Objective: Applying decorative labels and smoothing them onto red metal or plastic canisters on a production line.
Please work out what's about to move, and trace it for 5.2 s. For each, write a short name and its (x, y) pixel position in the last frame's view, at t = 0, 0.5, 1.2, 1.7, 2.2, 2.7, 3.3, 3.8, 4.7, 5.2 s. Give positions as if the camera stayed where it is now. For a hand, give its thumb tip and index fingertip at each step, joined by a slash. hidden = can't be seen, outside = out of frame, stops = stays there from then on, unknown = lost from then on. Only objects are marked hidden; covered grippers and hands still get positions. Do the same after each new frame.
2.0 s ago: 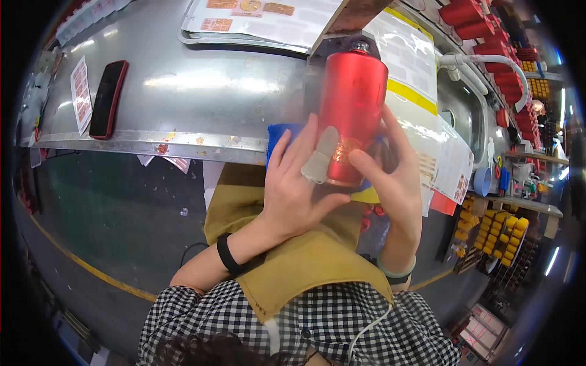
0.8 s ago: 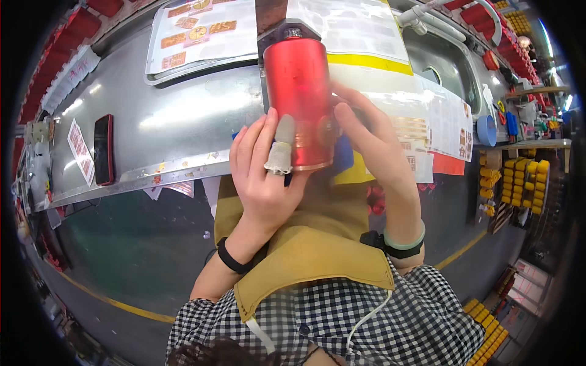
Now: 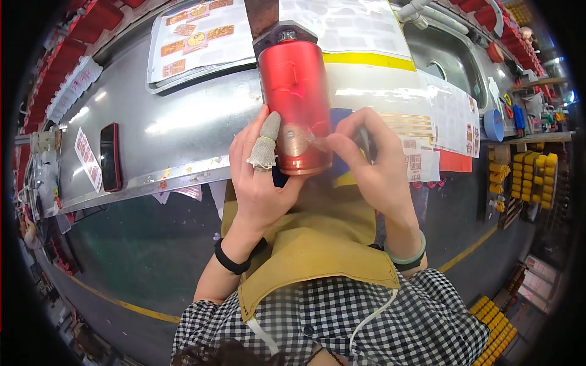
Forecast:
dark flat scraper: (363, 143) (374, 139) (357, 132) stops
left hand: (300, 161)/(273, 115) (312, 168)/(273, 109) (292, 136)/(263, 85) stops
right hand: (327, 140)/(342, 139) (341, 127)/(332, 120) (327, 129)/(325, 109) (330, 129)/(326, 110) unknown

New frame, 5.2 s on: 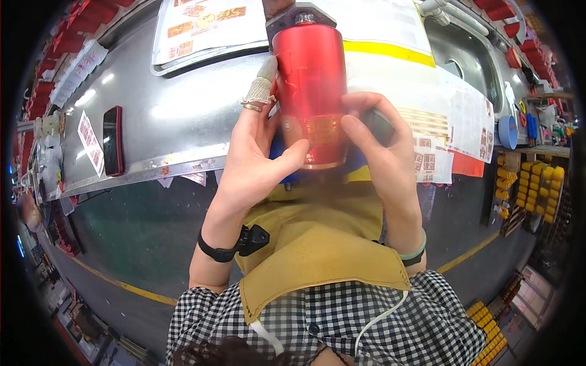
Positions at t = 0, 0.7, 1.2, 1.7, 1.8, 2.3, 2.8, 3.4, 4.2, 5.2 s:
dark flat scraper: (377, 124) (378, 124) (376, 124) (373, 127) (377, 126) (361, 130) (358, 127) (352, 125) (357, 127) (365, 116)
left hand: (306, 140)/(277, 68) (313, 143)/(278, 65) (316, 129)/(283, 66) (317, 129)/(285, 72) (313, 129)/(280, 71) (301, 118)/(276, 71) unknown
right hand: (344, 120)/(343, 101) (344, 120)/(344, 101) (345, 119)/(343, 101) (345, 121)/(347, 100) (350, 120)/(354, 100) (327, 133)/(348, 96) (328, 125)/(342, 97) (317, 125)/(345, 95) (323, 130)/(341, 96) (364, 109)/(366, 84)

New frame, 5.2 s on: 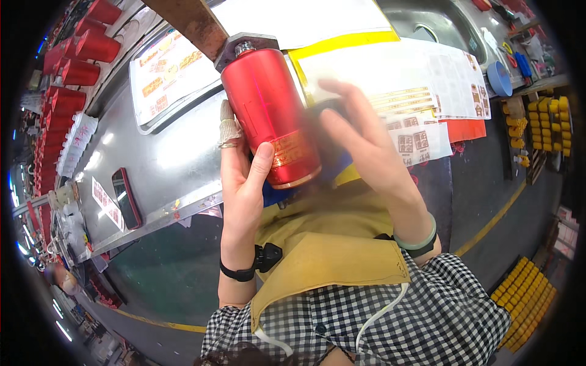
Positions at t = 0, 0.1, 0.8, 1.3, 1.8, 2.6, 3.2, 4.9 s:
dark flat scraper: (328, 121) (322, 119) (346, 121) (329, 111) (321, 131) (279, 119) (305, 82) (336, 141)
gold decorative label: (285, 150) (284, 151) (277, 149) (284, 146) (277, 149) (293, 145) (297, 144) (292, 142)
left hand: (267, 140)/(237, 103) (267, 140)/(237, 103) (319, 184)/(290, 138) (292, 170)/(261, 142) (303, 169)/(238, 127) (312, 169)/(244, 128) (304, 172)/(279, 143) (291, 178)/(252, 136)
right hand: (321, 116)/(322, 88) (322, 120)/(318, 96) (347, 114)/(347, 97) (327, 117)/(315, 88) (340, 158)/(320, 149) (297, 137)/(286, 130) (307, 90)/(292, 70) (304, 151)/(318, 135)

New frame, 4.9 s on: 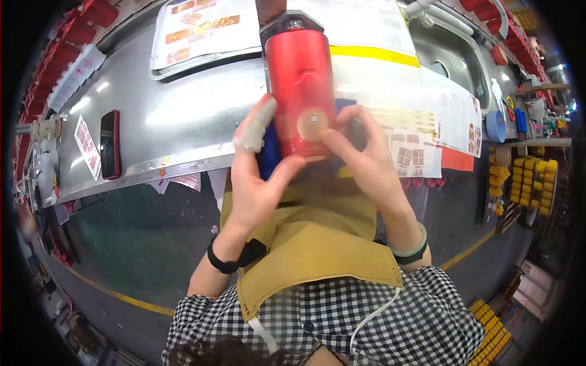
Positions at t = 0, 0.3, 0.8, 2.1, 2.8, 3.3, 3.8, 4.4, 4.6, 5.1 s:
dark flat scraper: (353, 134) (357, 131) (359, 143) (352, 152) (371, 135) (339, 139) (320, 174) (382, 142) (378, 137) (291, 120)
gold decorative label: (312, 124) (305, 124) (296, 126) (296, 124) (295, 125) (299, 126) (317, 125) (316, 125) (316, 125) (299, 123)
left hand: (301, 157)/(275, 107) (299, 154)/(295, 139) (297, 159)/(307, 145) (306, 127)/(283, 79) (314, 162)/(303, 121) (291, 162)/(290, 141) (306, 152)/(272, 111) (302, 156)/(292, 126) (302, 149)/(293, 114) (315, 153)/(258, 97)
right hand: (322, 134)/(337, 124) (331, 126)/(335, 119) (342, 142)/(346, 125) (324, 151)/(347, 139) (374, 130)/(375, 114) (347, 169)/(340, 161) (336, 201)/(323, 183) (378, 146)/(383, 132) (374, 140)/(382, 126) (313, 126)/(310, 115)

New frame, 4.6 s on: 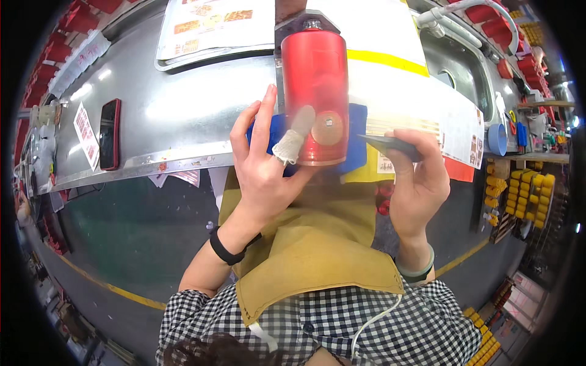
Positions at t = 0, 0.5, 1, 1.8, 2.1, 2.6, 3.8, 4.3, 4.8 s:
dark flat scraper: (390, 145) (306, 122) (319, 124) (400, 121) (375, 118) (340, 151) (366, 135) (388, 124) (389, 131)
gold decorative label: (327, 128) (309, 125) (292, 122) (296, 127) (297, 129) (316, 129) stops
left hand: (310, 152)/(305, 115) (323, 156)/(271, 95) (309, 163)/(281, 104) (312, 156)/(310, 137) (319, 156)/(316, 131) (314, 152)/(300, 113) (316, 158)/(299, 114) (312, 155)/(317, 140) (312, 157)/(300, 135)
right hand: (385, 148)/(395, 135) (327, 129)/(326, 119) (334, 152)/(331, 149) (397, 121)/(409, 108) (375, 123)/(382, 109) (349, 174)/(344, 163) (360, 131)/(368, 102) (390, 119)/(401, 98) (393, 123)/(403, 105)

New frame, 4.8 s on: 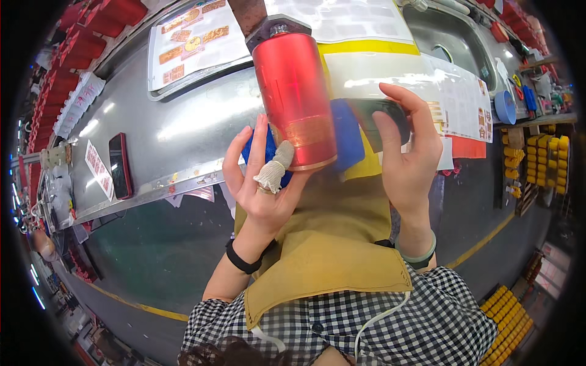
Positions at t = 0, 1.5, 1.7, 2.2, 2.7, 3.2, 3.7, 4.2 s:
dark flat scraper: (375, 121) (324, 137) (325, 143) (320, 165) (332, 86) (314, 122) (285, 155) (324, 81)
gold decorative label: (302, 133) (297, 132) (301, 133) (303, 132) (295, 133) (289, 135) (299, 133) (308, 131)
left hand: (307, 160)/(287, 141) (314, 161)/(263, 111) (310, 161)/(267, 111) (311, 162)/(266, 109) (307, 160)/(269, 113) (296, 157)/(268, 110) (302, 156)/(271, 108) (320, 156)/(266, 100)
right hand: (379, 112)/(384, 90) (341, 166)/(334, 151) (340, 176)/(333, 157) (339, 170)/(329, 152) (330, 113)/(325, 104) (330, 140)/(324, 137) (311, 150)/(304, 139) (334, 108)/(328, 99)

